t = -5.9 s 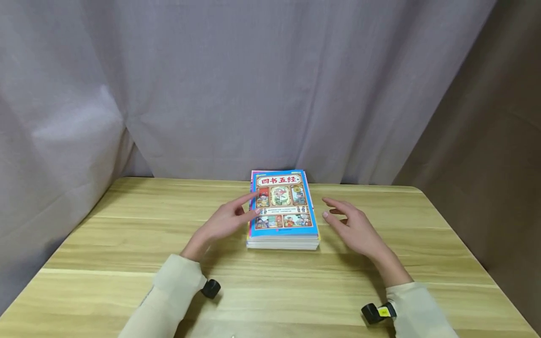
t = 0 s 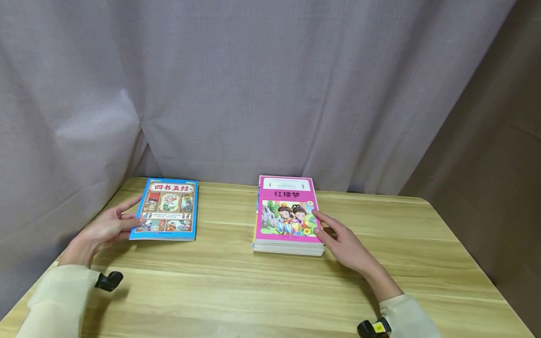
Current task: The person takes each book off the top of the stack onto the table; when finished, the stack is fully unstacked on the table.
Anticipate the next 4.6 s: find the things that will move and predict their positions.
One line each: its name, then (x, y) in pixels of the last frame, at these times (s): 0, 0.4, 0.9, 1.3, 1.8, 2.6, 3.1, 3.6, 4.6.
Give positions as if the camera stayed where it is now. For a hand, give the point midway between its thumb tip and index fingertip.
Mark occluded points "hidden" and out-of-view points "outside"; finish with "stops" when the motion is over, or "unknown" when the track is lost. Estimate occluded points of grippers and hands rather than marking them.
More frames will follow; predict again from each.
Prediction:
blue illustrated book: (167, 207) (165, 209) (159, 207) (157, 204) (152, 201) stops
left hand: (154, 208) (152, 212) (146, 210) (143, 205) (136, 204) (134, 203) (162, 182) (202, 174) (252, 191)

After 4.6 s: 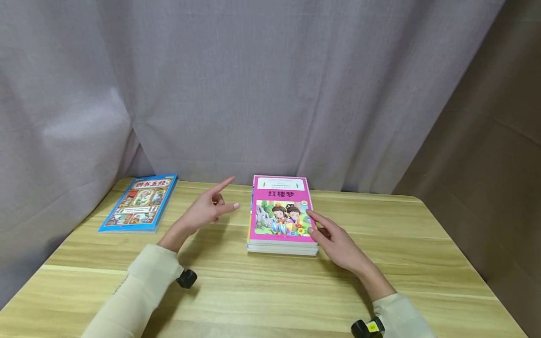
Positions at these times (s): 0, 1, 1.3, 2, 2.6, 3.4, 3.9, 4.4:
pink book with two cartoon children: (282, 209) (282, 210) (281, 209) (276, 212) (275, 213) (274, 214) (273, 213) (271, 210)
left hand: (246, 191) (269, 203) (266, 204) (263, 207) (261, 209) (258, 210) (258, 210) (255, 205)

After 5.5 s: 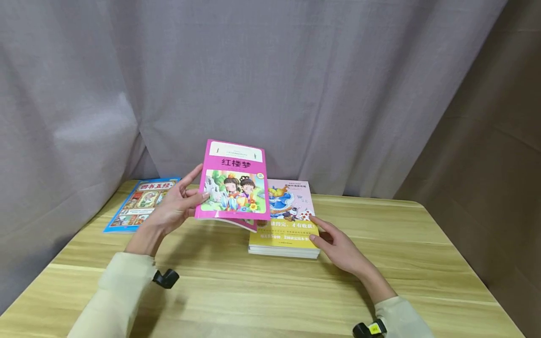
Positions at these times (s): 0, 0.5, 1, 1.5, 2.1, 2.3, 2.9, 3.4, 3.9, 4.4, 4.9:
pink book with two cartoon children: (233, 180) (218, 180) (211, 201) (209, 208) (207, 210) stops
left hand: (216, 179) (201, 180) (199, 194) (198, 203) (196, 206) (196, 205) (196, 207) (200, 202) (238, 208) (255, 212) (264, 215)

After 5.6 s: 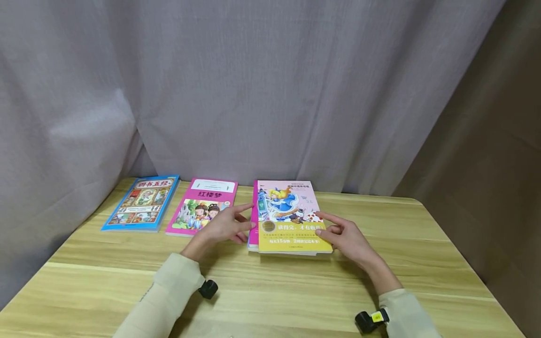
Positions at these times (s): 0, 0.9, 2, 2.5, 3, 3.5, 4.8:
pale pink and yellow book: (290, 216) (293, 220) (311, 213) (343, 201) (356, 211) (346, 220) (345, 222)
right hand: (325, 222) (325, 219) (345, 208) (378, 198) (389, 207) (376, 216) (374, 223)

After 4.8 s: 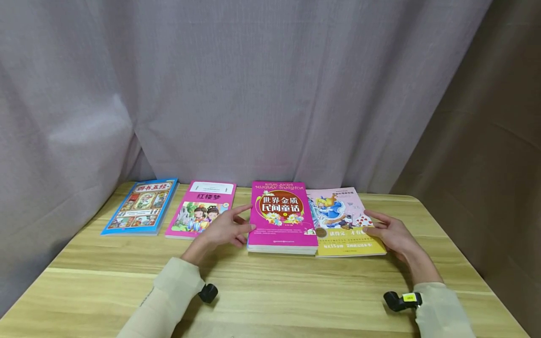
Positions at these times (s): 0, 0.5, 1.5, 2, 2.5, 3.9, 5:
magenta fairy tale book with round emblem: (281, 214) (281, 214) (281, 214) (281, 213) (283, 213) (290, 217) (307, 213)
right hand: (372, 221) (375, 212) (318, 212) (309, 215) (310, 215) (320, 214) (338, 204)

